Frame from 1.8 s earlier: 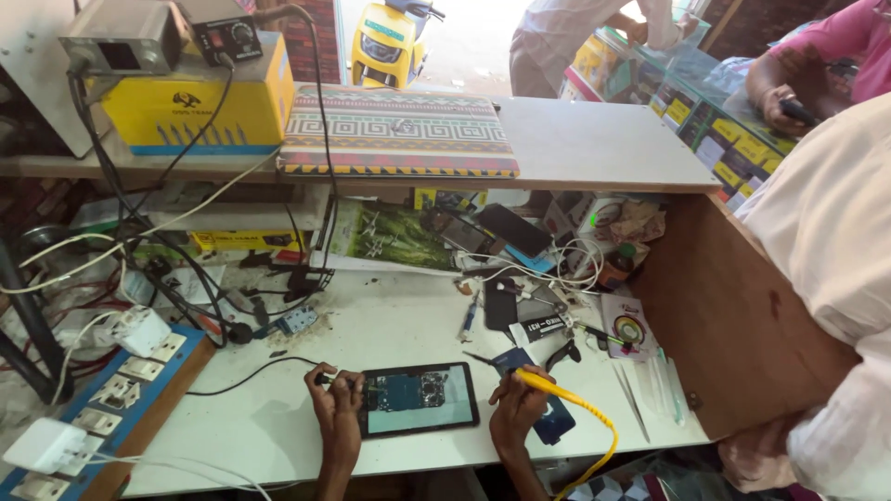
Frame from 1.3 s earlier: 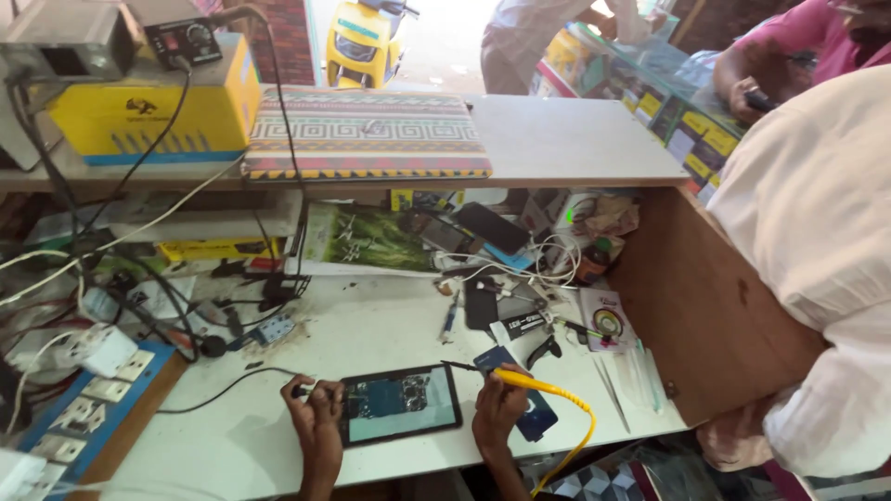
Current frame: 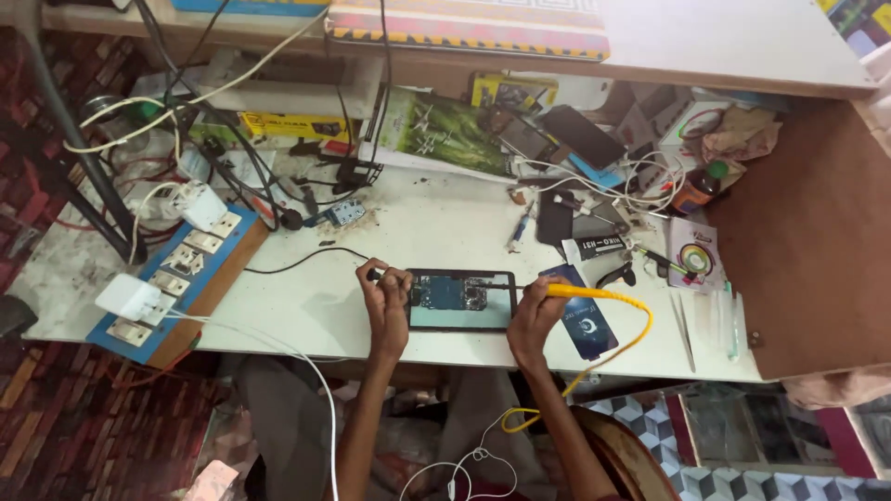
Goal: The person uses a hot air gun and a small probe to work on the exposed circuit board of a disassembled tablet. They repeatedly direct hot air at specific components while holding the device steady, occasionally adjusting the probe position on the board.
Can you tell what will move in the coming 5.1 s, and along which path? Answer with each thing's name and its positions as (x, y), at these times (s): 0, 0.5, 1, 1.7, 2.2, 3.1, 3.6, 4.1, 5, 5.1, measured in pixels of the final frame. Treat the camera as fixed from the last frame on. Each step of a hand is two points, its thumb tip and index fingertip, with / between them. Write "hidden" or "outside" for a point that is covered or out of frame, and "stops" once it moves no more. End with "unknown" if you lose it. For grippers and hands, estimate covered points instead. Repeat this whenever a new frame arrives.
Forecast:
yellow soldering iron: (557, 289) (562, 284) (558, 278) (559, 271) (529, 217) (565, 278) (554, 276) stops
small black and green screwdriver probe: (387, 278) (401, 275) (405, 263) (407, 266) (409, 270) (408, 272) (409, 268) (405, 267) (409, 264) (413, 264)
left hand: (388, 270)/(389, 263) (403, 268)/(404, 260) (409, 257)/(408, 249) (410, 259)/(411, 249) (412, 261)/(411, 253) (414, 265)/(411, 256) (412, 259)/(410, 252) (403, 258)/(404, 252) (406, 259)/(412, 254) (410, 257)/(417, 253)
right hand: (543, 277)/(539, 281) (551, 274)/(546, 278) (545, 267)/(543, 275) (546, 264)/(543, 273) (511, 225)/(515, 227) (553, 268)/(547, 277) (540, 263)/(536, 274) (543, 265)/(539, 274) stops

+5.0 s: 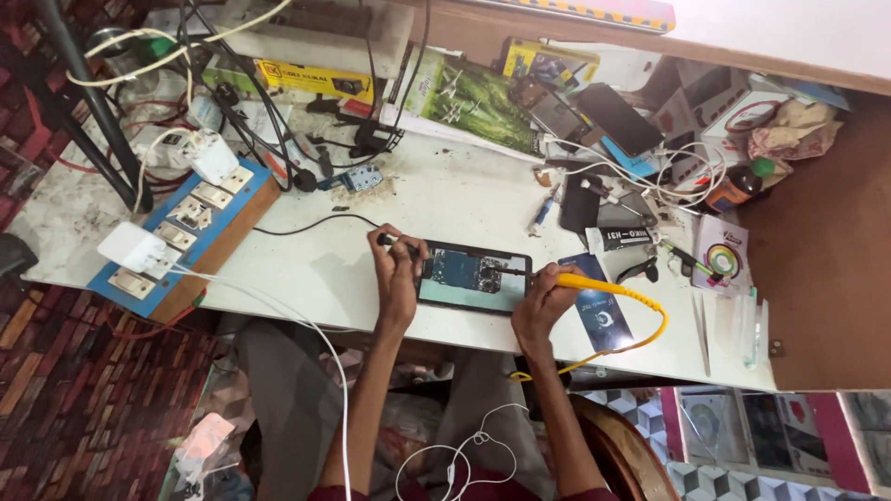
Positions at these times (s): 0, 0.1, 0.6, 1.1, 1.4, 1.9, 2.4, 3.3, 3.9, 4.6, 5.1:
yellow soldering iron: (564, 280) (561, 278) (561, 275) (569, 277) (564, 275) (555, 276) (514, 212) (530, 212) (531, 220) (541, 257) (592, 287)
small black and green screwdriver probe: (398, 245) (403, 245) (397, 246) (395, 247) (393, 246) (395, 245) (396, 248) (393, 251) (393, 255) (390, 260) (362, 256)
left hand: (395, 239)/(403, 234) (400, 238)/(409, 234) (396, 240)/(401, 233) (392, 241)/(397, 233) (390, 238)/(397, 233) (393, 240)/(398, 233) (395, 242)/(400, 236) (394, 243)/(397, 241) (393, 248)/(397, 246) (389, 252)/(392, 243) (357, 244)/(361, 241)
right hand: (554, 266)/(553, 271) (551, 264)/(550, 271) (551, 263)/(549, 268) (559, 264)/(556, 270) (554, 264)/(549, 270) (541, 264)/(543, 270) (492, 220)/(503, 219) (506, 220)/(515, 219) (507, 225)/(525, 225) (513, 255)/(529, 254) (582, 267)/(569, 285)

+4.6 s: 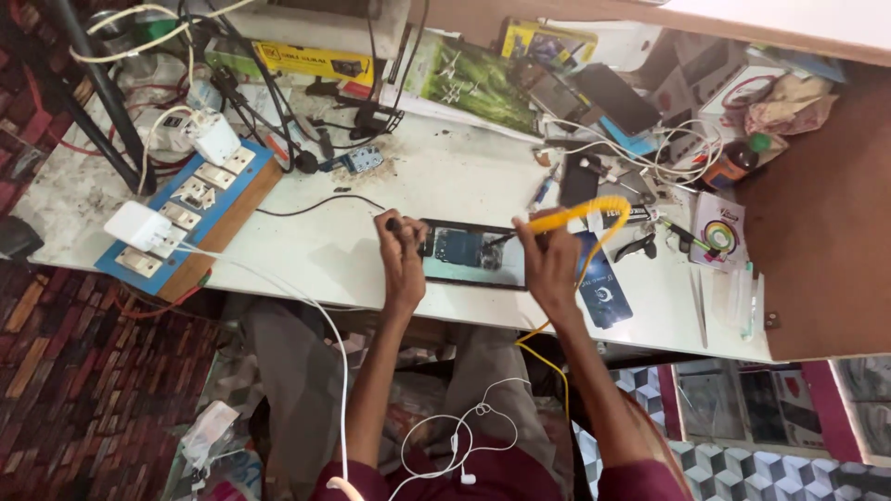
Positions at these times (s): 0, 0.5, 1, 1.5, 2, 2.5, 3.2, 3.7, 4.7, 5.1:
yellow soldering iron: (543, 224) (590, 253) (614, 253) (611, 260) (602, 258) (600, 264) (614, 265) (611, 264) (569, 220) (591, 241)
small black and green screwdriver probe: (404, 230) (378, 227) (414, 222) (428, 216) (426, 219) (419, 221) (437, 224) (436, 224) (439, 232) (442, 234)
left hand: (404, 221)/(405, 215) (373, 215)/(377, 213) (399, 211)/(405, 209) (414, 205)/(417, 201) (414, 207)/(417, 203) (406, 211)/(412, 210) (436, 218)/(436, 218) (437, 219)/(435, 219) (440, 227)/(436, 229) (445, 232)/(442, 233)
right hand: (518, 222)/(532, 222) (580, 234)/(569, 252) (610, 241)/(601, 246) (603, 246)/(600, 253) (593, 243)/(591, 252) (591, 249)/(589, 257) (602, 250)/(595, 257) (596, 249)/(591, 260) (552, 229)/(542, 206) (562, 238)/(571, 247)

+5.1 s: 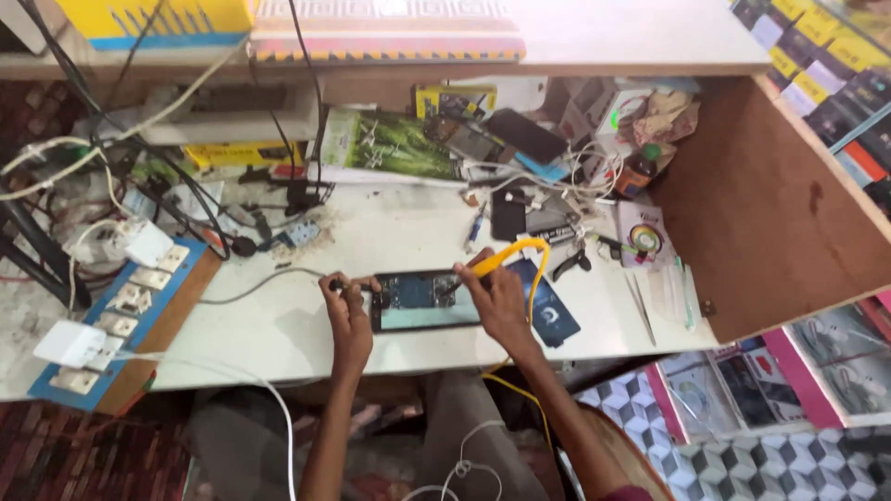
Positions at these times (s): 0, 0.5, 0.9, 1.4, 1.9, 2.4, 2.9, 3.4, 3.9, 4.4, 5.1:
yellow soldering iron: (486, 266) (486, 270) (502, 283) (543, 290) (529, 282) (525, 286) (530, 291) (529, 292) (540, 290) stops
left hand: (354, 284)/(355, 285) (352, 283)/(352, 285) (357, 285)/(358, 283) (354, 277)/(352, 279) (353, 275)/(351, 277) (354, 283)/(351, 281) (354, 277)/(352, 277) (356, 277)/(354, 276) (330, 277)/(326, 276) (331, 266)/(332, 264) (331, 268)/(333, 265)
right hand: (458, 269)/(473, 275) (463, 267)/(479, 272) (483, 274)/(496, 292) (533, 277)/(528, 296) (514, 272)/(510, 293) (511, 277)/(509, 301) (511, 276)/(512, 295) (512, 278)/(515, 298) (526, 276)/(519, 296) stops

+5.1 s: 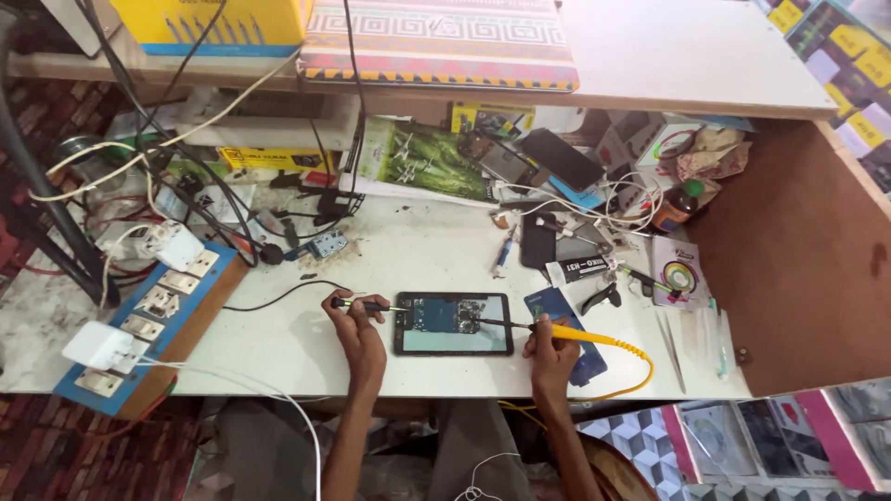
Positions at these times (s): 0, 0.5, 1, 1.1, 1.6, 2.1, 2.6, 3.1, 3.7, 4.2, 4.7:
yellow soldering iron: (558, 331) (560, 331) (561, 329) (561, 329) (565, 328) (570, 329) (576, 329) (585, 333) (591, 332) (582, 322) (590, 327)
small black and green screwdriver probe: (368, 306) (375, 300) (366, 290) (368, 285) (374, 303) (388, 301) (400, 298) stops
left hand: (355, 298)/(356, 294) (360, 292)/(361, 289) (360, 285)/(359, 285) (360, 279)/(360, 275) (362, 297)/(363, 295) (374, 292)/(377, 291) (390, 291)/(390, 290) (392, 299)/(391, 299) stops
right hand: (545, 316)/(539, 334) (544, 315)/(539, 332) (543, 316)/(542, 333) (544, 313)/(542, 330) (550, 316)/(545, 331) (556, 315)/(551, 334) (562, 315)/(561, 336) (572, 317)/(566, 336) (579, 315)/(569, 330) (574, 316)/(566, 322) (581, 315)/(570, 318)

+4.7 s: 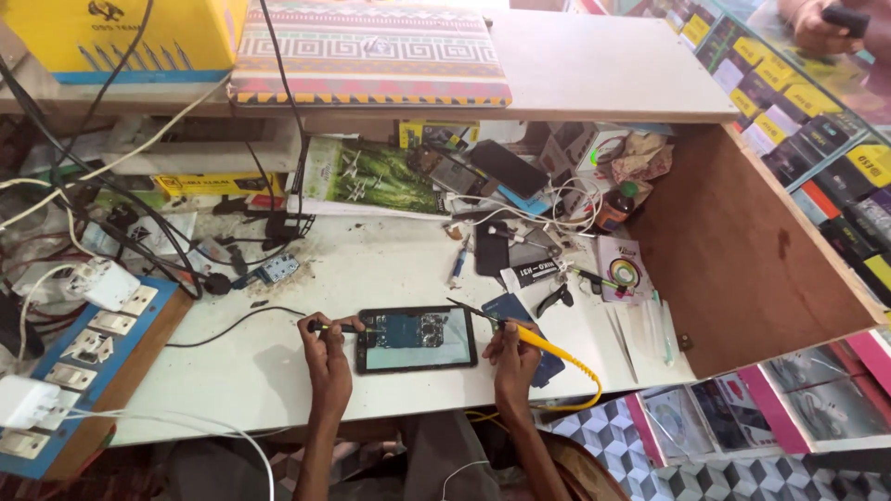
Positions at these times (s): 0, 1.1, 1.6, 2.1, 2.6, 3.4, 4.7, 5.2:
yellow soldering iron: (523, 334) (514, 328) (514, 323) (514, 320) (521, 321) (523, 313) (528, 326) (528, 329)
small black and green screwdriver probe: (340, 327) (344, 323) (450, 312) hidden hidden hidden (351, 316) (351, 322)
left hand: (334, 322)/(334, 324) (337, 319)/(337, 322) (421, 303)/(429, 297) (504, 305)/(508, 307) (560, 345)/(570, 348) (542, 341)/(551, 345) (342, 309)/(344, 311) (336, 315)/(342, 313)
right hand: (514, 324)/(505, 327) (498, 322)/(503, 313) (497, 323)/(502, 314) (497, 314)/(502, 307) (504, 315)/(508, 309) (509, 307)/(510, 303) (515, 318)/(517, 325) (512, 319)/(512, 324)

